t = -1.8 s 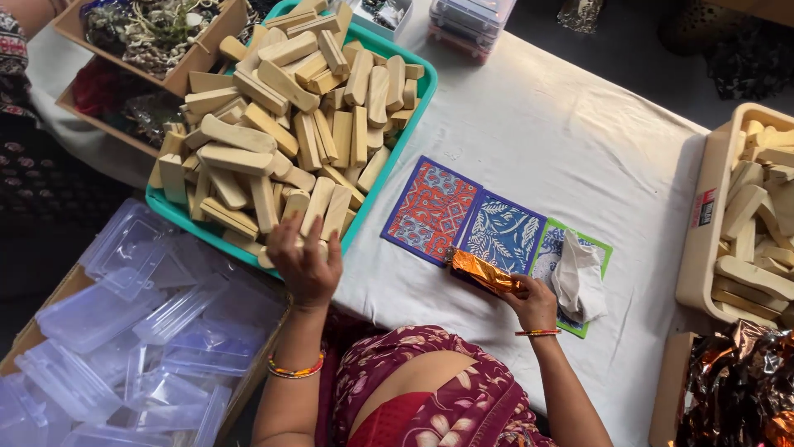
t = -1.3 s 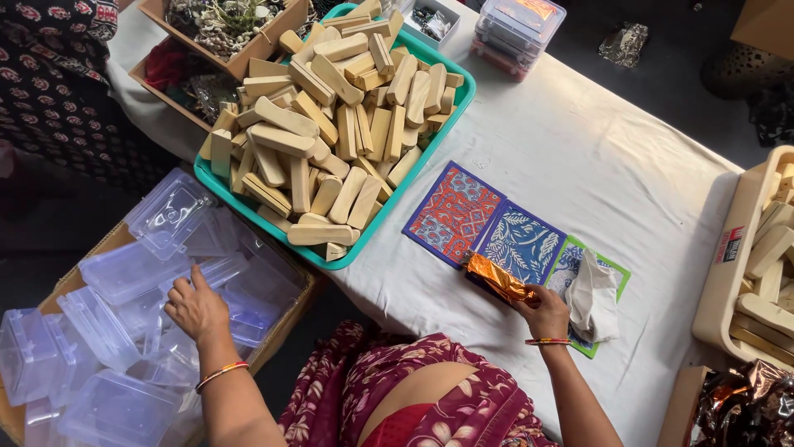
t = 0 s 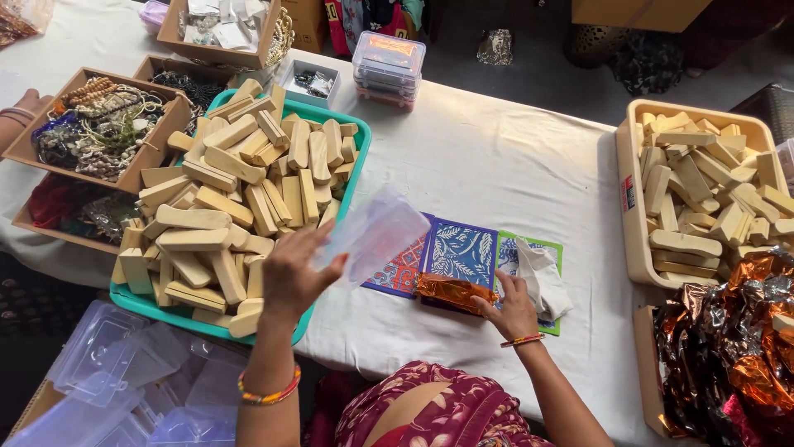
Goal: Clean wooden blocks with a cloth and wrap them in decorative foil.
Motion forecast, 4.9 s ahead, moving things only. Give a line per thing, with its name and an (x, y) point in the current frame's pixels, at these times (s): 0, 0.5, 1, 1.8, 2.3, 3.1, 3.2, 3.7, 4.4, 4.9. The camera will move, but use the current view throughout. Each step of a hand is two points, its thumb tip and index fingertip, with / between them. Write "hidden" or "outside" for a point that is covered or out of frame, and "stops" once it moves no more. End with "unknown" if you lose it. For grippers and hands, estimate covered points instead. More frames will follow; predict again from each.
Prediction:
copper foil-wrapped block: (454, 293) (450, 280) (450, 280) (450, 280) (450, 280) (450, 280) (450, 280) (451, 276) (462, 277) (458, 275)
clear plastic hinged box: (376, 236) (462, 221) (452, 199) (450, 196) (451, 201) (453, 202) (455, 191) (461, 187) (462, 179) (462, 179)
left hand: (345, 256)/(330, 220) (442, 228)/(449, 203) (444, 192)/(430, 165) (437, 211)/(427, 172) (440, 217)/(427, 179) (439, 224)/(425, 169) (436, 232)/(426, 171) (435, 213)/(421, 181) (462, 295)/(458, 273) (458, 302)/(458, 276)
right hand: (474, 302)/(494, 272) (485, 228)/(494, 216) (483, 210)/(498, 196) (470, 210)/(471, 199) (476, 208)/(478, 204) (449, 167)/(455, 167) (483, 128)/(476, 110) (490, 248)/(490, 243) (474, 253)/(478, 249) (465, 296)/(468, 279)

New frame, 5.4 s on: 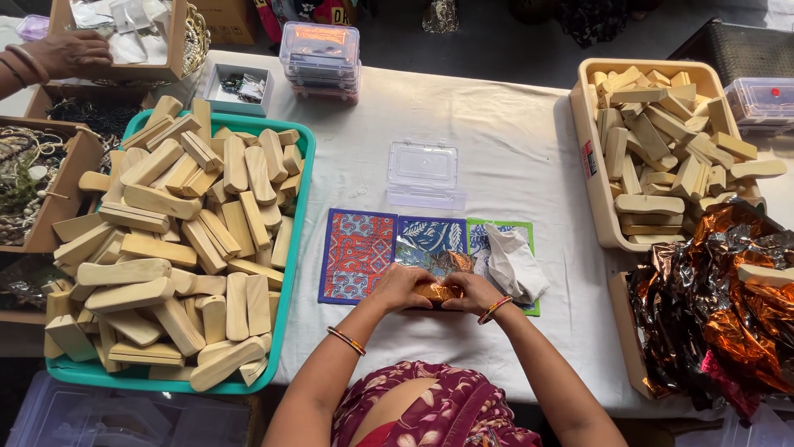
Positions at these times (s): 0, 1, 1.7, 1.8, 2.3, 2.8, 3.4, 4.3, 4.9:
copper foil-wrapped block: (435, 283) (440, 279) (441, 276) (440, 279) (431, 277) (433, 264) (441, 260) (442, 264) (440, 270)
left hand: (430, 306)/(433, 278) (431, 275)/(428, 265) (436, 300)/(435, 266) (433, 297)/(433, 265) (432, 298)/(430, 267) (438, 277)/(430, 247) (424, 270)/(430, 250) stops
right hand: (444, 306)/(444, 285) (442, 255)/(448, 245) (439, 259)/(446, 254) (441, 264)/(446, 259) (443, 297)/(440, 279) (445, 268)/(441, 259) (459, 269)/(470, 259) (453, 262)/(457, 253) (447, 263)/(453, 264)

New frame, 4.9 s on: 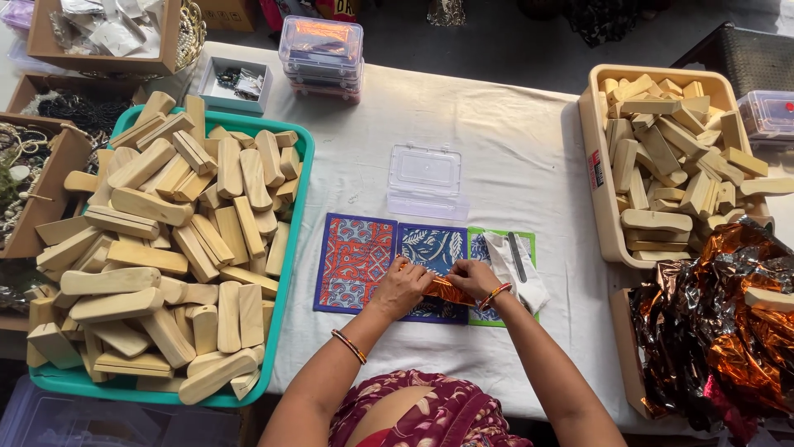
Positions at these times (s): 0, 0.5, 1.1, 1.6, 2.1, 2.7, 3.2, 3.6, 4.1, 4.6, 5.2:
copper foil-wrapped block: (440, 287) (431, 289) (441, 309) (452, 315) (447, 308) (458, 317) (458, 300) (457, 305) (425, 296) (418, 288) (423, 287)
left hand: (422, 288)/(431, 272) (430, 309)/(427, 286) (433, 314)/(442, 295) (439, 342)/(435, 306) (444, 340)/(437, 294) (453, 331)/(474, 294) (452, 326)/(475, 299) (448, 324)/(466, 291) (419, 290)/(400, 256) (394, 279)/(397, 266) (396, 286)/(417, 279)
right hand: (447, 277)/(454, 277) (440, 308)/(442, 273) (450, 322)/(451, 301) (457, 320)/(480, 297) (468, 308)/(475, 295) (477, 308)/(471, 302) (482, 294)/(480, 286) (476, 314)/(477, 288) (462, 315)/(467, 294) (432, 326)/(464, 307) (441, 320)/(443, 313)

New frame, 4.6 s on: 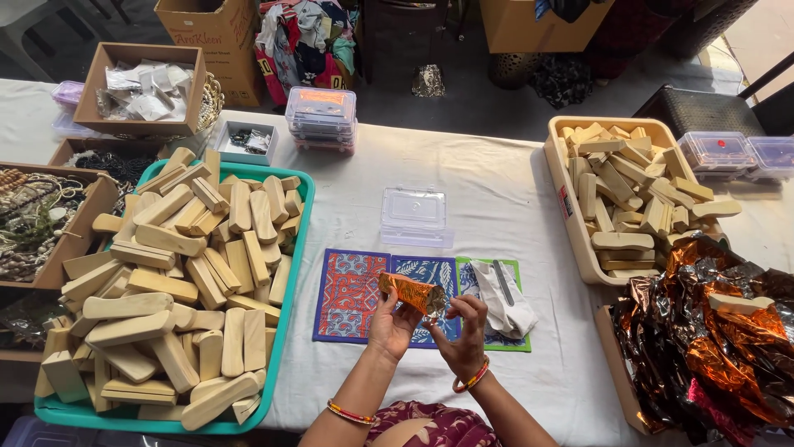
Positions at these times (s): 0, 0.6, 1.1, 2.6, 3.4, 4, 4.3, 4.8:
copper foil-wrapped block: (412, 293) (416, 287) (416, 285) (406, 287) (401, 250) (425, 179) (426, 209) (415, 238)
left hand: (390, 289)/(393, 281) (392, 291)/(410, 285) (394, 290)/(409, 282) (389, 290)/(395, 282) (395, 253)/(375, 248) (420, 186)/(392, 173) (414, 229)/(399, 204) (401, 257)/(390, 241)
right hand: (426, 323)/(453, 299) (432, 311)/(434, 300) (443, 298)/(449, 288) (427, 302)/(423, 294) (426, 266)/(432, 253) (446, 189)/(448, 190) (447, 215)/(449, 216) (434, 247)/(446, 235)

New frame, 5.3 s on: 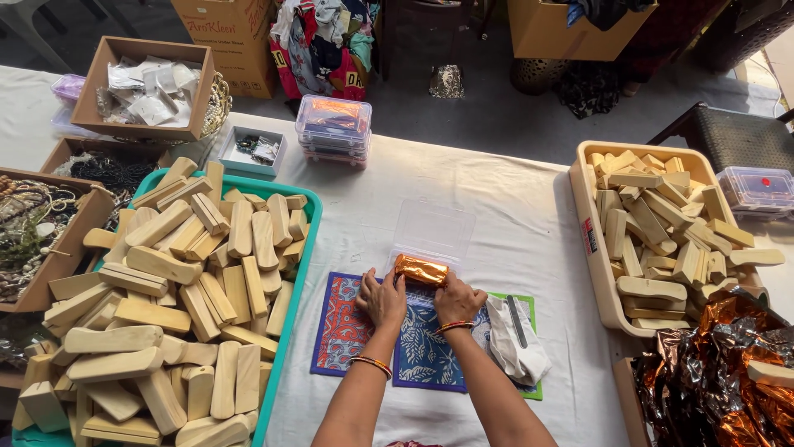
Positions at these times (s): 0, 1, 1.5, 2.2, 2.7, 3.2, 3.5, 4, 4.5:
left hand: (402, 278)/(393, 272) (403, 293)/(397, 271) (413, 299)/(385, 262) (411, 298)/(390, 260) (405, 285)/(390, 258) (390, 266)/(390, 262) (388, 268)/(390, 267) (396, 272)/(392, 258) (381, 296)/(372, 271)
right hand: (442, 289)/(446, 282) (434, 286)/(437, 275) (450, 261)/(455, 257) (435, 280)/(449, 258) (434, 267)/(450, 262) (445, 276)/(446, 265) (446, 274)/(446, 262) (423, 290)/(438, 263) (439, 305)/(449, 280)

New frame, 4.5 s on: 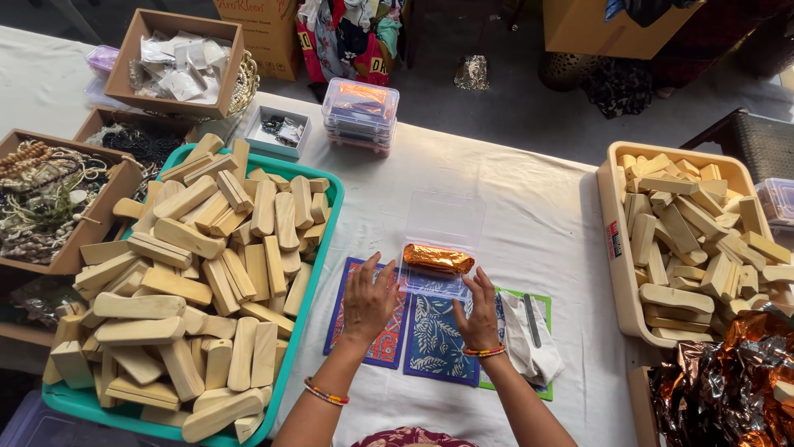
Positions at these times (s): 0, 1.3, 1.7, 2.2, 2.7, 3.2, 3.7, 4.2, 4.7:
flat metal file: (532, 322) (531, 328) (517, 335) (453, 354) (416, 382) (419, 413) (422, 382) (457, 370) (498, 381)
pale wooden block: (238, 272) (238, 281) (233, 293) (257, 297) (382, 334) (425, 365) (421, 349) (433, 353) (462, 369)
left hand: (397, 287)/(391, 262) (250, 314)/(222, 293) (238, 327)/(208, 303) (272, 326)/(226, 293) (376, 321)/(385, 319) (418, 354)/(428, 341) (410, 346)/(421, 330) (409, 338)/(439, 339) (433, 344)/(476, 354)
right hand: (453, 301)/(465, 277) (534, 348)/(541, 335) (516, 358)/(525, 343) (459, 381)/(458, 355) (420, 396)/(415, 373) (446, 421)/(436, 404) (443, 401)/(433, 380) (459, 404)/(450, 384) (492, 421)/(488, 398)

